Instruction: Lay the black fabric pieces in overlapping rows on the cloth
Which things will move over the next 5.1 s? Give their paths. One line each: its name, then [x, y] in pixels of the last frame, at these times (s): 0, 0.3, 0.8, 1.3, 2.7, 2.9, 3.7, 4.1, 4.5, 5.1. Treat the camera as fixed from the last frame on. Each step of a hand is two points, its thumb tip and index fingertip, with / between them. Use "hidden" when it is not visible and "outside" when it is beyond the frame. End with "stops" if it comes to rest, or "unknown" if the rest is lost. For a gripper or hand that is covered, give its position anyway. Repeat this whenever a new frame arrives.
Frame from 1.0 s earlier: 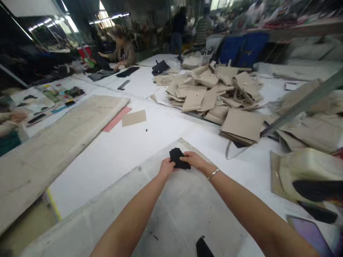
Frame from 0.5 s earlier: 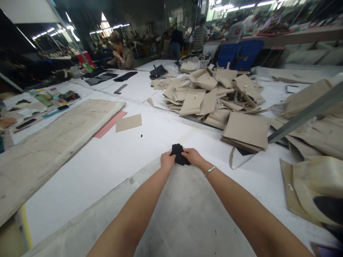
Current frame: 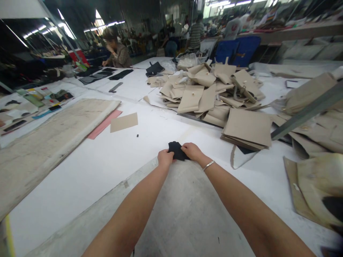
smartphone: [332, 253] [332, 253] [332, 253] [332, 253] outside outside stops
right hand: [182, 148]/[182, 152] [182, 148]/[184, 150] [182, 147]/[183, 149] [183, 148]/[183, 150] outside outside unknown

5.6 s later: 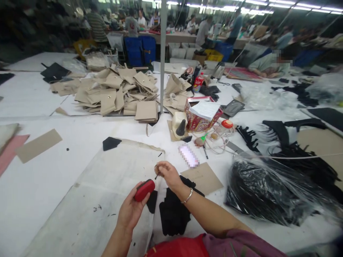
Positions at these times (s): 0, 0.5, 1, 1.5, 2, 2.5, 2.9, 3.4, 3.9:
red glasses case: [144, 190] [167, 204] [225, 162] stops
thin-framed eyeglasses: [158, 171] [157, 177] [155, 183] [154, 189] [146, 188] [146, 193] [151, 221] [157, 225] [139, 216]
left hand: [138, 189]/[141, 182] [161, 192]/[161, 190] [163, 200]/[162, 195] [159, 193]/[158, 185] [139, 186]/[140, 184] [134, 191]/[137, 191] [147, 206]/[147, 205] [142, 210]/[145, 203] [135, 196]/[136, 194]
right hand: [159, 169]/[159, 167] [176, 206]/[178, 199] unknown

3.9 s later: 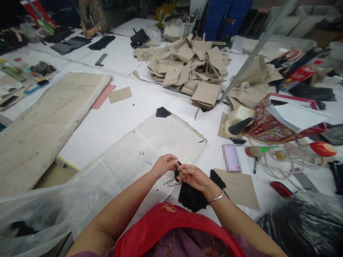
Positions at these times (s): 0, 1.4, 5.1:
thin-framed eyeglasses: [176, 176] [183, 176] hidden
right hand: [183, 172]/[181, 170] [188, 163]/[189, 166] unknown

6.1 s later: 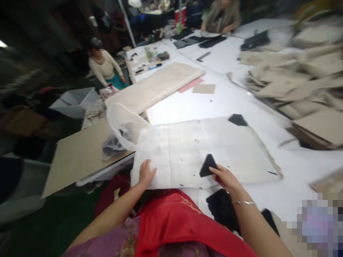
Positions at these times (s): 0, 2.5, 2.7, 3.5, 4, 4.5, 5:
stack of black fabric pieces: [237, 120] [249, 116] [246, 118] [246, 122] stops
left hand: [158, 169]/[155, 162] [243, 121]/[243, 119] [245, 123]/[243, 123] [243, 120]/[240, 115] stops

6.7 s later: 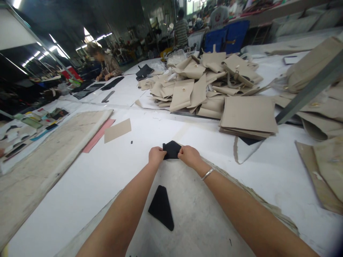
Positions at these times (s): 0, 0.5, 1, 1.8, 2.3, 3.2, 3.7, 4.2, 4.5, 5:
stack of black fabric pieces: [171, 150] [171, 150] [171, 150] [164, 150] stops
stack of black fabric pieces: [161, 207] [161, 207] [161, 207] [160, 204] [155, 196] [149, 175] [156, 159] [162, 156] stops
left hand: [165, 152]/[164, 153] [164, 154]/[163, 154] [164, 154]/[160, 150] [159, 209]/[153, 203] [154, 204]/[151, 200] [149, 183]/[150, 178] [156, 165]/[156, 164] [159, 161]/[159, 161] [159, 162]/[158, 162] [156, 161]/[156, 161]
right hand: [181, 155]/[181, 156] [181, 155]/[181, 156] [179, 154]/[178, 150] [165, 205]/[166, 192] [157, 200]/[164, 205] [152, 180]/[157, 179] [159, 161]/[164, 165] [168, 155]/[171, 157] stops

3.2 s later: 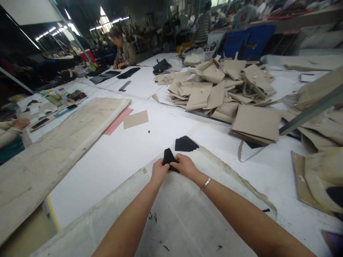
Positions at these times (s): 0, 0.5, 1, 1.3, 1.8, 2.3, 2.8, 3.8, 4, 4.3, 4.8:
stack of black fabric pieces: [170, 159] [174, 148] [177, 147] [177, 148] [177, 148] [177, 149] [176, 148] stops
left hand: [170, 165]/[170, 161] [173, 153]/[173, 153] [175, 151]/[174, 151] [174, 151]/[174, 151] [173, 151]/[171, 150] [172, 152]/[171, 152] [172, 152]/[171, 152] [170, 152]/[169, 152] stops
right hand: [172, 163]/[176, 163] [177, 150]/[181, 154] [183, 147]/[186, 149] [184, 147]/[185, 148] [184, 147]/[186, 148] [183, 147]/[185, 147] [181, 148]/[182, 149] stops

